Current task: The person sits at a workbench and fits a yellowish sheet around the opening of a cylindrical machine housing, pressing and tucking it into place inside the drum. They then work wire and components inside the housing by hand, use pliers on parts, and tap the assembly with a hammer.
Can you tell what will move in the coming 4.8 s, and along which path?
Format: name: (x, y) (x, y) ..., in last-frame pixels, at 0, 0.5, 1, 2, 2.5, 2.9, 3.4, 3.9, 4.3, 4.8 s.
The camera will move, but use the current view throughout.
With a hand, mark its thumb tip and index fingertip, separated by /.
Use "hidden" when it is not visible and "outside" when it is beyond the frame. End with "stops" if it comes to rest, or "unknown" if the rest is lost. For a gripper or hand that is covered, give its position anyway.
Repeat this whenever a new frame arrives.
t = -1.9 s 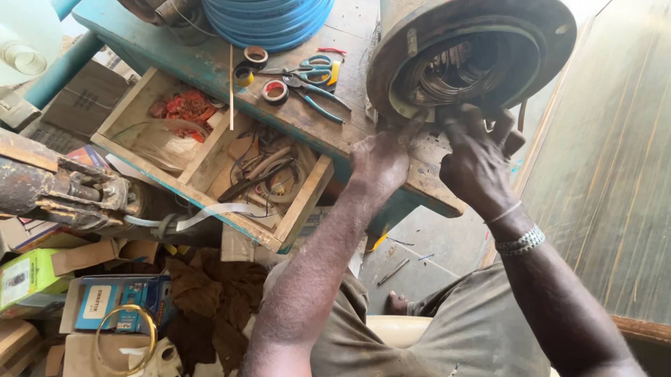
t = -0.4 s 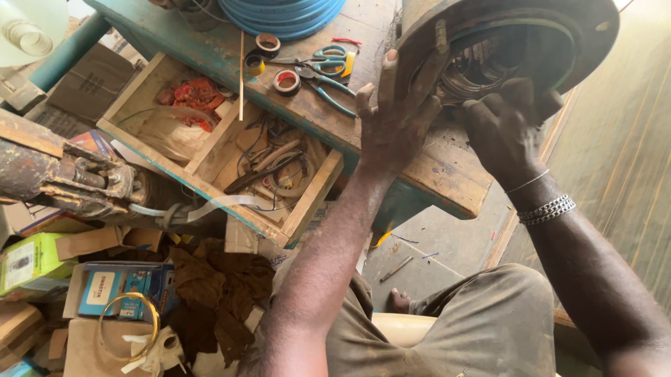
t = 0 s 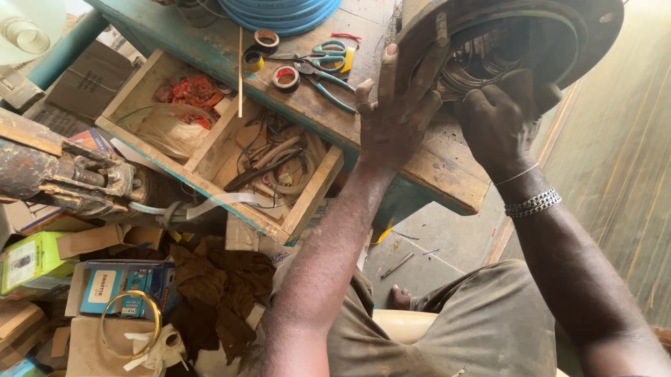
left hand: (425, 94)/(421, 103) (445, 136)/(453, 115) (445, 148)/(451, 115) (425, 89)/(398, 43) (426, 101)/(388, 42) (401, 94)/(381, 36) (442, 146)/(459, 94) (455, 124)/(455, 65) (452, 131)/(439, 71) (429, 140)/(435, 117)
right hand: (455, 101)/(470, 111) (471, 156)/(464, 103) (467, 159)/(467, 103) (567, 105)/(629, 98) (461, 95)/(466, 84) (465, 120)/(465, 117) (423, 177)/(434, 172) (407, 188)/(418, 171) (409, 189)/(412, 174) (411, 179)/(419, 175)

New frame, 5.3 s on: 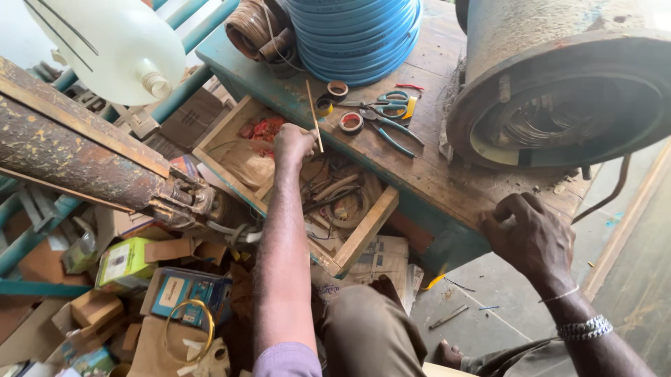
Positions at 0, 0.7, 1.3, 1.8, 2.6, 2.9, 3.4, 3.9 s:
thin wooden stick: (315, 116) (299, 102) (588, 249) (586, 186) (552, 175) (552, 173) (553, 168) (547, 154)
left hand: (317, 129)/(314, 141) (331, 155)/(333, 153) (500, 198)/(517, 189) (549, 189)/(525, 120) (528, 179)/(530, 120) (525, 180)/(535, 116) (527, 176)/(538, 114) (534, 170)/(553, 124)
right hand: (482, 218)/(501, 219) (486, 206)/(503, 209) (565, 240)/(578, 232) (562, 181)/(579, 169) (552, 173)/(549, 165) (538, 182)/(544, 174) (545, 183)/(554, 201) (544, 180)/(545, 187)

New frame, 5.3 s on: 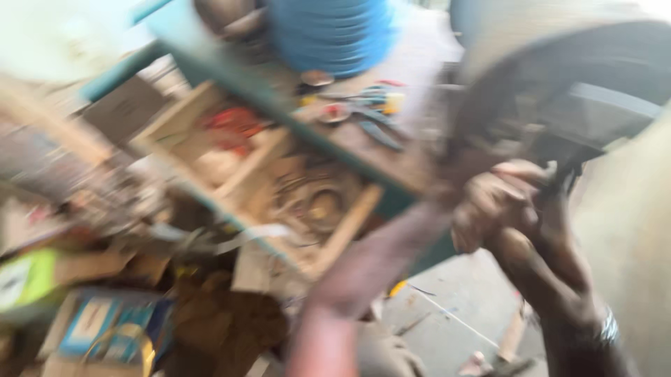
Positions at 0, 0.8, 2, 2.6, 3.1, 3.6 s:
thin wooden stick: hidden (511, 152) (522, 160) (523, 164) (524, 162) (525, 158)
dark-handled steel pliers: hidden (514, 233) (516, 258) (531, 300) (528, 292) (533, 268)
left hand: (505, 173)/(528, 150) (501, 166)/(519, 156) (517, 174)/(528, 158) (517, 168)/(529, 155) (518, 164)/(532, 147) (532, 164)/(532, 147)
right hand: (481, 238)/(473, 207) (519, 242)/(536, 227) (521, 256)/(547, 244) (530, 256)/(556, 249) (529, 251)/(557, 245) (523, 249)/(556, 240)

